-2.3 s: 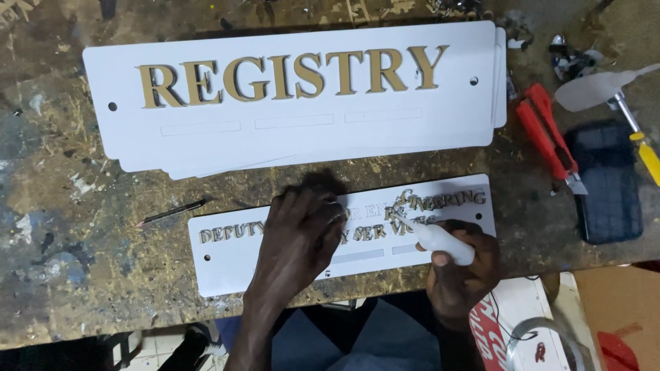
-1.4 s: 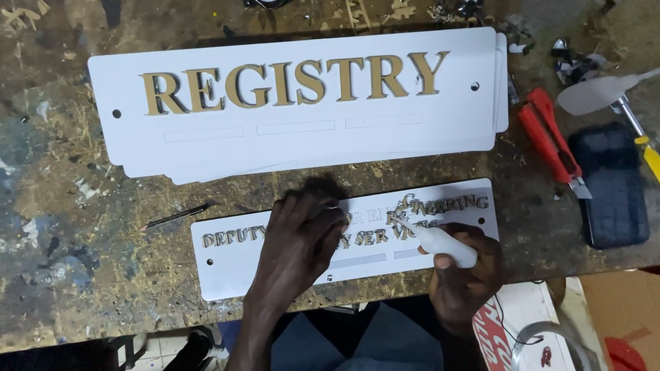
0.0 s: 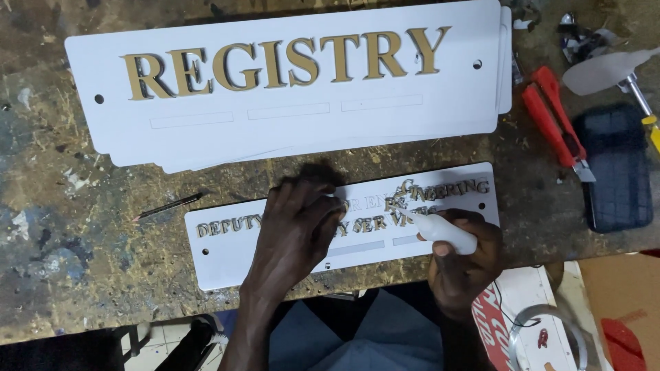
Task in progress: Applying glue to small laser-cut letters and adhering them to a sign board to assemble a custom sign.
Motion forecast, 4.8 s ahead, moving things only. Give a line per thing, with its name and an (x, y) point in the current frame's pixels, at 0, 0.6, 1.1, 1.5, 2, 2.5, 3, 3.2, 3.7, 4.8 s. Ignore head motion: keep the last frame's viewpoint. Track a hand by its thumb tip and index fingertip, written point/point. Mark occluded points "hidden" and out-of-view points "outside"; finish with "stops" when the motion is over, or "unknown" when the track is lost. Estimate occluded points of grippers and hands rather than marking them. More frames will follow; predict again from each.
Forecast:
small white glue bottle: (444, 233) (445, 233) (443, 236) (442, 236) (443, 236) (445, 234) (458, 231) (458, 231) (458, 234) (406, 241)
small gold letter R: (391, 203) (391, 203) (391, 203) (391, 203) (391, 203) (391, 203) (391, 203) (390, 205) (364, 202) (285, 231)
left hand: (337, 216)/(341, 207) (340, 215)/(340, 209) (341, 218)/(339, 208) (340, 219)/(341, 207) (340, 222)/(341, 203) (306, 212)/(308, 204) (373, 214)/(380, 202) (381, 216)/(387, 204) (360, 215)/(364, 201) (281, 244)/(275, 233)
right hand: (440, 246)/(460, 226) (440, 245)/(458, 226) (440, 248)/(457, 230) (438, 248)/(457, 231) (440, 248)/(457, 230) (440, 248)/(459, 228) (456, 245)/(474, 227) (454, 242)/(473, 225) (452, 245)/(473, 227) (391, 241)/(408, 229)

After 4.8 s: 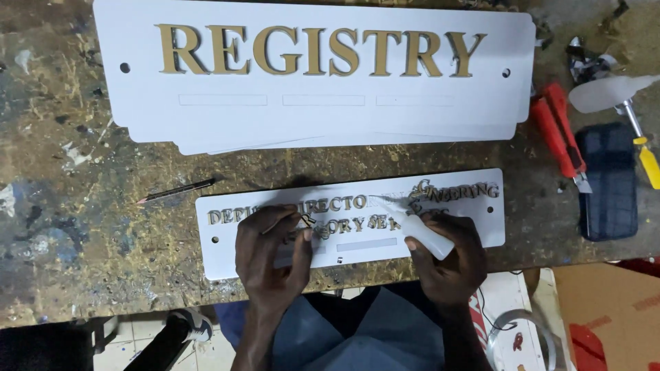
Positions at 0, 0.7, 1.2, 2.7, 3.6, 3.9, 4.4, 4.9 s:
small white glue bottle: (426, 236) (426, 236) (425, 237) (432, 237) (477, 241) stops
small gold letter R: (307, 221) (311, 218) (311, 217) (315, 216) (373, 200) stops
left hand: (306, 233)/(300, 220) (307, 233)/(302, 217) (308, 231)/(301, 214) (312, 232)/(307, 214) (373, 213)/(366, 199) (379, 210)/(370, 196) stops
right hand: (411, 236)/(429, 225) (408, 238)/(430, 227) (409, 238)/(428, 228) (417, 239)/(436, 225) (464, 244)/(475, 232) (462, 246)/(474, 234) (467, 246)/(480, 233) (470, 249)/(484, 234)

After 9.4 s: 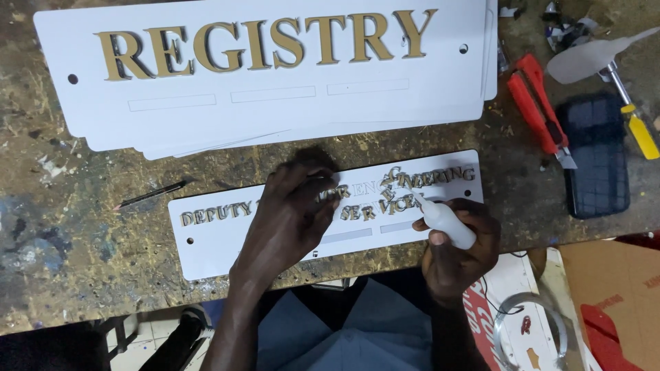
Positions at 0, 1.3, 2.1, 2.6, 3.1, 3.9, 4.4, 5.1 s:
small white glue bottle: (448, 224) (447, 223) (446, 224) (441, 223) (433, 215) (437, 207) (465, 212) (462, 213)
left hand: (338, 205)/(340, 187) (339, 204)/(337, 192) (336, 205)/(337, 193) (317, 217)/(323, 194) (247, 251)/(251, 226) (229, 246)/(224, 229) (328, 206)/(332, 195) (366, 209)/(363, 192)
right hand: (439, 235)/(460, 219) (438, 233)/(458, 217) (435, 234)/(456, 218) (431, 232)/(453, 216) (420, 221)/(442, 203) (425, 215)/(442, 195) (453, 218)/(474, 204) (451, 222)/(470, 206)

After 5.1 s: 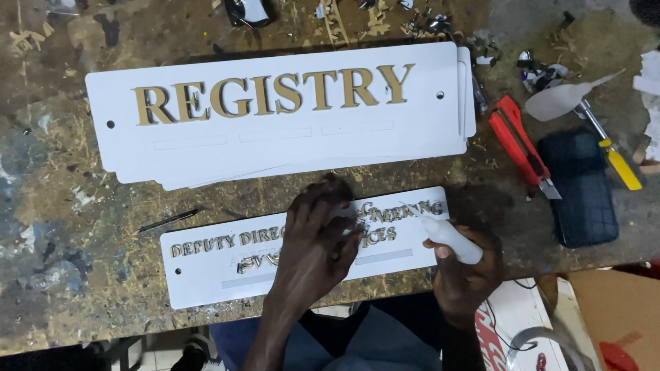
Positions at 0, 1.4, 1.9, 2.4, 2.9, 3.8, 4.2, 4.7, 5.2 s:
small white glue bottle: (452, 240) (451, 240) (452, 245) (389, 252) (385, 248) (385, 249) (386, 253) (390, 251) (390, 248)
small gold letter E: hidden hidden (316, 222) (287, 241) (289, 239) (295, 238) stops
left hand: (358, 235)/(357, 219) (364, 233)/(362, 214) (322, 233)/(313, 221) (289, 250)/(279, 241) (292, 249)/(283, 238) (293, 249)/(288, 234) (295, 250)/(290, 234) (297, 250)/(292, 234) (296, 244)/(291, 234)
right hand: (441, 248)/(459, 234) (438, 245)/(456, 232) (433, 252)/(451, 237) (377, 258)/(391, 241) (372, 254)/(386, 240) (370, 255)/(386, 240) (373, 260)/(386, 243) (378, 258)/(392, 243) (377, 254)/(393, 238)

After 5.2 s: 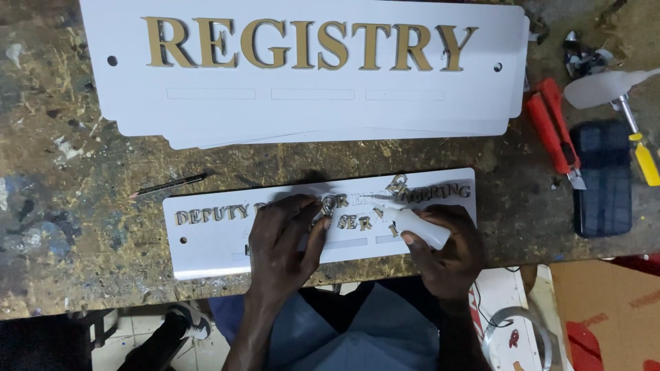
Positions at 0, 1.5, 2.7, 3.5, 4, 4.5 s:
small white glue bottle: (422, 228) (460, 228) (459, 223) (520, 187) (522, 179) (522, 179)
left hand: (325, 219)/(321, 207) (366, 207)/(358, 194) (366, 207)/(360, 196) (362, 207)/(361, 197) stops
right hand: (408, 234)/(426, 218) (444, 236)/(460, 225) (449, 234)/(468, 221) (510, 190)/(533, 198) (510, 196)/(558, 183) (521, 191)/(555, 182)

